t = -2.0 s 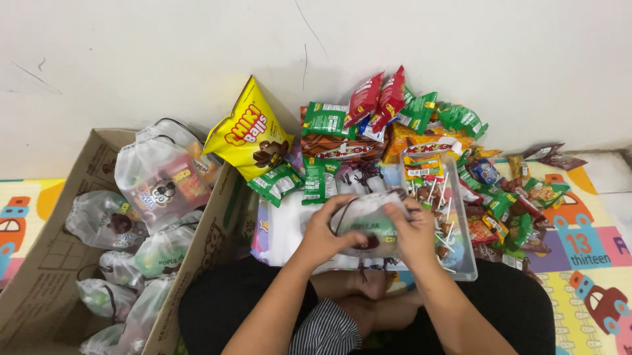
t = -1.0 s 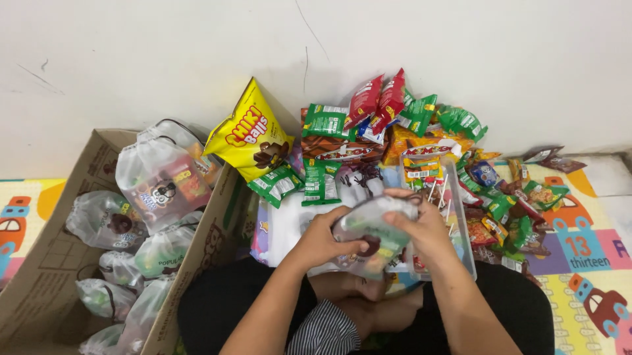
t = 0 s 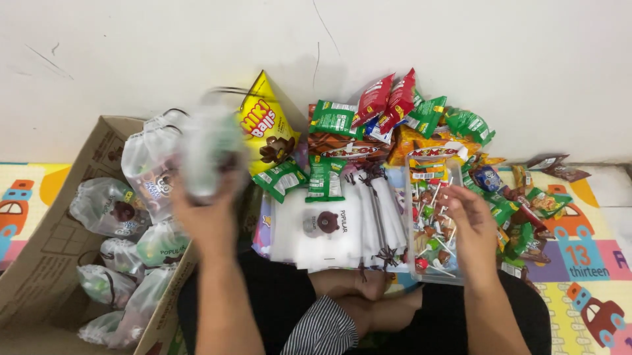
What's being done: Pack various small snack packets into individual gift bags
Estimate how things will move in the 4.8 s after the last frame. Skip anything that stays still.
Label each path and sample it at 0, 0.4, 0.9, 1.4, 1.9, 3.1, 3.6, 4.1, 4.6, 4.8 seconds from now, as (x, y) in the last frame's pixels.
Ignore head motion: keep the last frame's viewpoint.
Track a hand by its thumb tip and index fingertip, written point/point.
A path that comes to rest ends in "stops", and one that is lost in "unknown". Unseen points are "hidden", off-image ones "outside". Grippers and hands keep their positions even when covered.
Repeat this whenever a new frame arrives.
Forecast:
frosted drawstring gift bag with bear print: (210, 153) (157, 184) (156, 200) (160, 215) stops
frosted drawstring gift bag with bear print: (324, 225) (324, 225) (324, 225) (324, 225) (324, 225) (324, 225) (324, 225) (387, 261) hidden (565, 289)
left hand: (243, 170)/(192, 165) (154, 199)/(108, 195) (119, 194)/(72, 215) (203, 177)/(166, 167) (317, 196)/(281, 161) (339, 242)/(338, 190) (341, 247)/(340, 191) (339, 250)/(342, 193) (393, 231)/(378, 189) (385, 237)/(368, 191)
right hand: (454, 201)/(451, 188) (444, 203)/(443, 191) (447, 204)/(449, 193) (440, 208)/(443, 197) (345, 267)/(340, 243) (376, 239)/(376, 222) (368, 239)/(372, 223) (383, 229)/(383, 218) (421, 257)/(412, 250) (387, 284)/(381, 275)

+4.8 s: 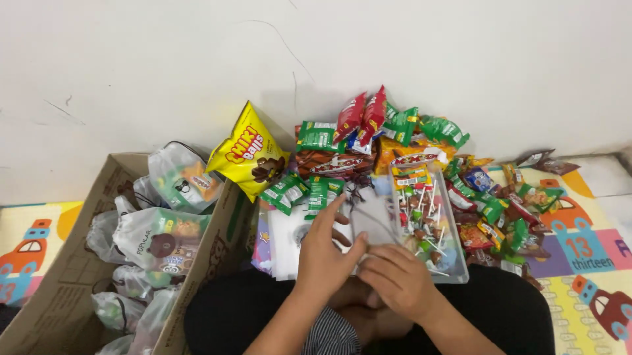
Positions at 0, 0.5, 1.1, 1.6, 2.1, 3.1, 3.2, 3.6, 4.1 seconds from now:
frosted drawstring gift bag with bear print: (373, 225) (330, 254) (327, 256) (320, 224) (346, 197) (335, 200) stops
green snack packet: (324, 196) (324, 196) (324, 189) (392, 200) (378, 224) (403, 209) (413, 206) (434, 211) (385, 236)
left hand: (363, 236)/(345, 196) (305, 244)/(313, 241) (295, 248)/(314, 234) (277, 230)/(289, 203) (325, 220)/(330, 195) (314, 218)/(321, 197) (316, 221)/(324, 197) stops
right hand: (367, 279)/(361, 272) (333, 248)/(329, 252) (328, 209)/(303, 188) (409, 202)/(426, 181) (394, 240)/(406, 227) (414, 222)/(423, 190) (419, 217)/(421, 209) (448, 216)/(439, 182) (386, 258)/(404, 222)

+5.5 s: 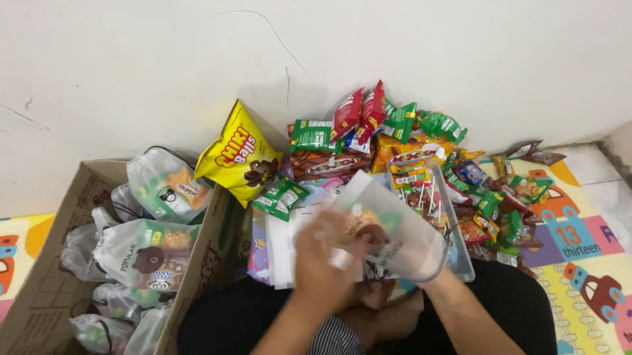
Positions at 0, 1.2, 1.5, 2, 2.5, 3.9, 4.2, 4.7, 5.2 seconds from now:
frosted drawstring gift bag with bear print: (387, 229) (386, 235) (385, 235) (385, 235) (368, 231) (374, 227) (305, 199) (236, 190) (256, 185)
green snack packet: (367, 229) (365, 242) (361, 240) (362, 242) (358, 242) (350, 244) (290, 225) (227, 203) (248, 211)
left hand: (363, 247)/(327, 218) (340, 216)/(353, 217) (350, 229)/(342, 228) (351, 225)/(355, 234) (321, 206)/(336, 205) (361, 243)/(356, 230) (286, 221)/(286, 201) (205, 214)/(222, 189) (229, 207)/(242, 183)
right hand: (400, 265)/(399, 260) (434, 292)/(434, 279) (442, 294)/(441, 279) (440, 263)/(438, 245) (403, 278)/(398, 251) (397, 243)/(399, 247) (437, 194)/(434, 190) (442, 171)/(448, 158) (368, 178)/(363, 165)

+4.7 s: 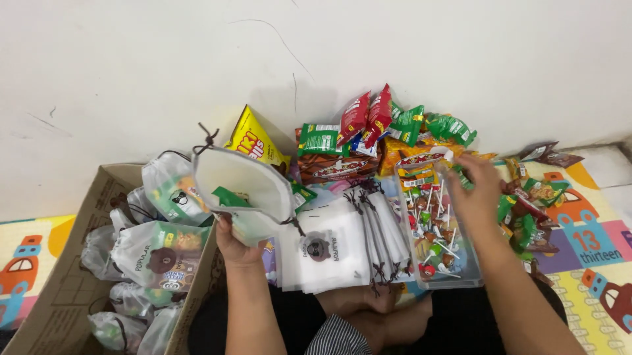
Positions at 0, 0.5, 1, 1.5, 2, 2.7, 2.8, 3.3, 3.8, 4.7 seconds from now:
frosted drawstring gift bag with bear print: (244, 192) (263, 188) (274, 187) (277, 187) (285, 187) (308, 196) (309, 199) (315, 204) (329, 215) (338, 221)
green snack packet: (235, 205) (256, 213) (264, 214) (265, 213) (273, 213) (293, 218) (294, 221) (300, 220) (309, 229) (316, 232)
blue Hello Panda packet: (364, 146) (364, 146) (375, 148) (366, 210) (335, 243) (345, 247) (360, 243) (440, 213) (433, 224) (438, 240)
left hand: (214, 216)/(230, 191) (237, 209)/(250, 186) (245, 203)/(259, 194) (250, 203)/(260, 190) (262, 212)/(262, 179) (288, 216)/(286, 187) (291, 212)/(287, 199) (295, 215)/(291, 202) (316, 227)/(308, 204) (320, 233)/(317, 211)
right hand: (448, 174)/(454, 161) (373, 181)/(369, 168) (386, 176)/(380, 164) (375, 225)/(386, 191) (339, 263)/(334, 250) (346, 256)/(352, 240) (355, 251)/(371, 229) (455, 207)/(455, 192) (435, 227)/(439, 211) (444, 218)/(445, 218)

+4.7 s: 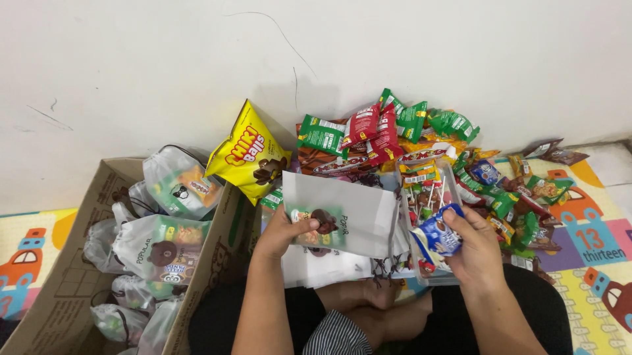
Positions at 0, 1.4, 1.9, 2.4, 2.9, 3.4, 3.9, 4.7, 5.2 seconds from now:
frosted drawstring gift bag with bear print: (339, 214) (366, 219) (375, 217) (378, 218) (376, 216) (376, 222) (377, 220) (375, 207) (412, 197)
green snack packet: (317, 225) (342, 232) (349, 230) (356, 233) (359, 238) (358, 242) (357, 242) (349, 208) (386, 198)
blue Hello Panda packet: (439, 234) (391, 221) (387, 212) (372, 211) (357, 204) (349, 206) (351, 206) (381, 241) (414, 235)
left hand: (321, 226)/(318, 204) (347, 228)/(343, 215) (361, 221)/(354, 214) (364, 221)/(358, 212) (367, 231)/(360, 214) (365, 236)/(361, 218) (365, 238)/(361, 217) (358, 223)/(364, 220) (315, 211)/(304, 184)
right hand: (445, 212)/(446, 212) (413, 225)/(418, 223) (405, 221)/(413, 208) (371, 245)/(395, 214) (383, 236)/(394, 224) (390, 242)/(387, 229) (377, 246)/(392, 223) (409, 251)/(385, 217) (414, 221)/(424, 207)

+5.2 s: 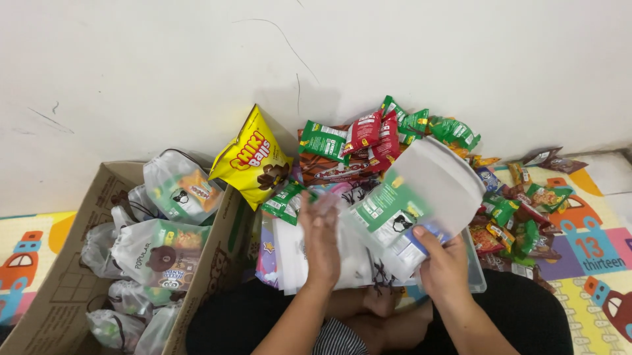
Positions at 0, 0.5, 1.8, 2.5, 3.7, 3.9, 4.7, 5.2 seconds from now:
frosted drawstring gift bag with bear print: (415, 205) (359, 195) (321, 184) (336, 193) (366, 222) (368, 222) (366, 225) (371, 227)
green snack packet: (388, 206) (331, 199) (295, 190) (307, 193) (344, 209) (346, 209) (351, 210) (354, 208)
blue Hello Panda packet: (417, 244) (361, 235) (326, 222) (334, 231) (348, 251) (349, 251) (358, 254) (357, 258)
small orange snack packet: (422, 182) (422, 182) (351, 245) (429, 214) (389, 242) (389, 233) (391, 230) (383, 230)
left hand: (318, 218)/(306, 191) (342, 223)/(336, 205) (305, 210)/(288, 189) (317, 214)/(309, 194) (345, 233)/(342, 213) (345, 231)/(340, 207) (344, 222)/(343, 208) (353, 224)/(346, 206)
right hand: (417, 230)/(426, 215) (392, 243)/(398, 221) (357, 263)/(350, 235) (412, 227)/(428, 200) (422, 234)/(426, 218) (425, 236)/(424, 233) (415, 237)/(416, 228) (407, 242)/(405, 229)

